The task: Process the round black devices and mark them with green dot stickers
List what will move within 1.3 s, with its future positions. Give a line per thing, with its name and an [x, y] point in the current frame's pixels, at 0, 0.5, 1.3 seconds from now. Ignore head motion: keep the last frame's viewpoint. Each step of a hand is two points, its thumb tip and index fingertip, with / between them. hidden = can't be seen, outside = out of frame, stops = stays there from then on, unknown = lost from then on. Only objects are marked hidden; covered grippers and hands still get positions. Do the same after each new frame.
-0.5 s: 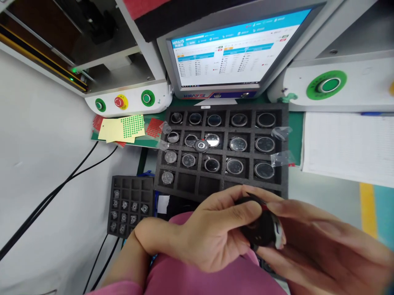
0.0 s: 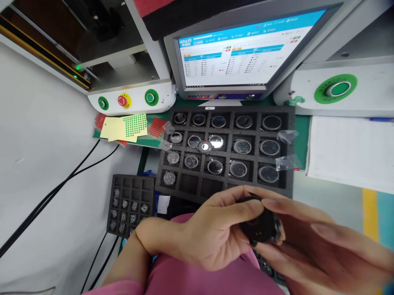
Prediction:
round black device: [261, 223] [250, 193] [256, 179]
left hand: [265, 200]/[276, 208] [238, 168]/[266, 194] [204, 154]/[207, 143]
right hand: [250, 237]/[268, 206] [243, 201]/[261, 177] [248, 189]/[285, 180]

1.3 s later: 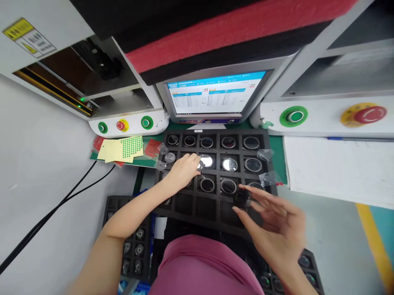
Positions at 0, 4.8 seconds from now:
round black device: [242, 197] [216, 138]
round black device: [199, 165] [195, 140]
left hand: [197, 174]/[199, 163] [316, 277]/[261, 249]
right hand: [237, 207]/[265, 198] [367, 290]/[281, 270]

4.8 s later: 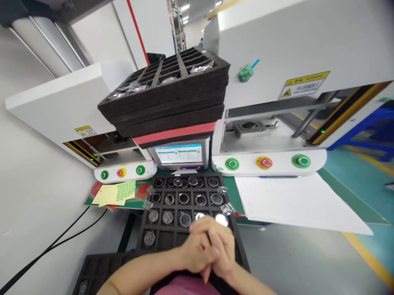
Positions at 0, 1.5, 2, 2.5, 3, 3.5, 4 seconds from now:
round black device: [178, 183] [178, 183] [178, 183] [178, 183] [178, 183] [170, 182] [160, 182]
round black device: hidden hidden hidden [140, 189] [174, 205] stops
round black device: hidden hidden hidden hidden [206, 198] [196, 208] [196, 208]
left hand: [212, 239]/[210, 253] [129, 147]/[127, 147] unknown

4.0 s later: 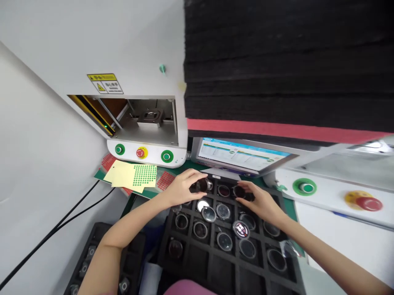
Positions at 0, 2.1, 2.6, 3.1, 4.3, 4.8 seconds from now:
round black device: [240, 192] hidden hidden hidden outside outside
round black device: [202, 185] hidden hidden hidden [149, 116] hidden
round black device: [209, 214] [209, 214] [209, 214] [209, 214] hidden outside

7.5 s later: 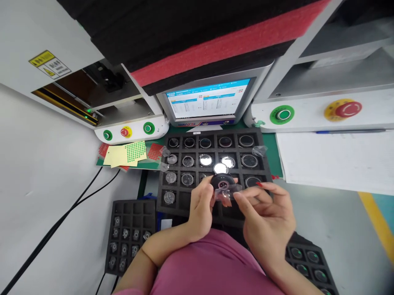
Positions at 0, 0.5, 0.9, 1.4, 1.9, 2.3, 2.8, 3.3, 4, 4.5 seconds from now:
round black device: [223, 184] [228, 187] [193, 191] [187, 200] [190, 202] [194, 203] hidden hidden hidden hidden
round black device: [220, 169] [220, 169] [220, 169] [220, 169] [220, 169] [211, 160] [251, 207] [250, 213] [247, 209] [198, 171]
left hand: [214, 181]/[230, 185] [228, 188]/[235, 187] [193, 194]/[198, 185] [187, 205]/[192, 203] [214, 184]/[213, 175] [222, 160]/[222, 164] [260, 214]/[254, 201] [254, 219]/[260, 210] [252, 215]/[257, 206] [205, 174]/[201, 168]
right hand: [237, 192]/[261, 186] [239, 194]/[261, 190] [258, 190]/[279, 190] [262, 197]/[274, 194] [287, 200]/[300, 196] [303, 205]/[318, 201] [271, 220]/[313, 212] [268, 225]/[300, 225] [262, 219]/[309, 207] [263, 187]/[272, 183]

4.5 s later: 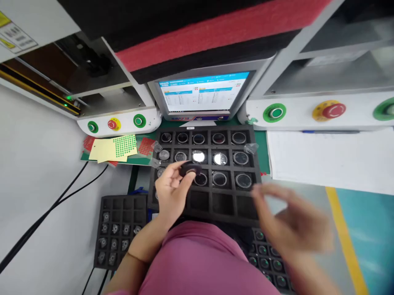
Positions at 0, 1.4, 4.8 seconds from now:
round black device: [191, 170] [193, 182] [122, 206]
clear plastic film: [251, 148] [200, 186] hidden
left hand: [198, 173]/[194, 167] [180, 180]/[200, 181] [118, 202]/[126, 203]
right hand: [254, 186]/[264, 183] [210, 188]/[234, 170] [166, 196]/[174, 175]

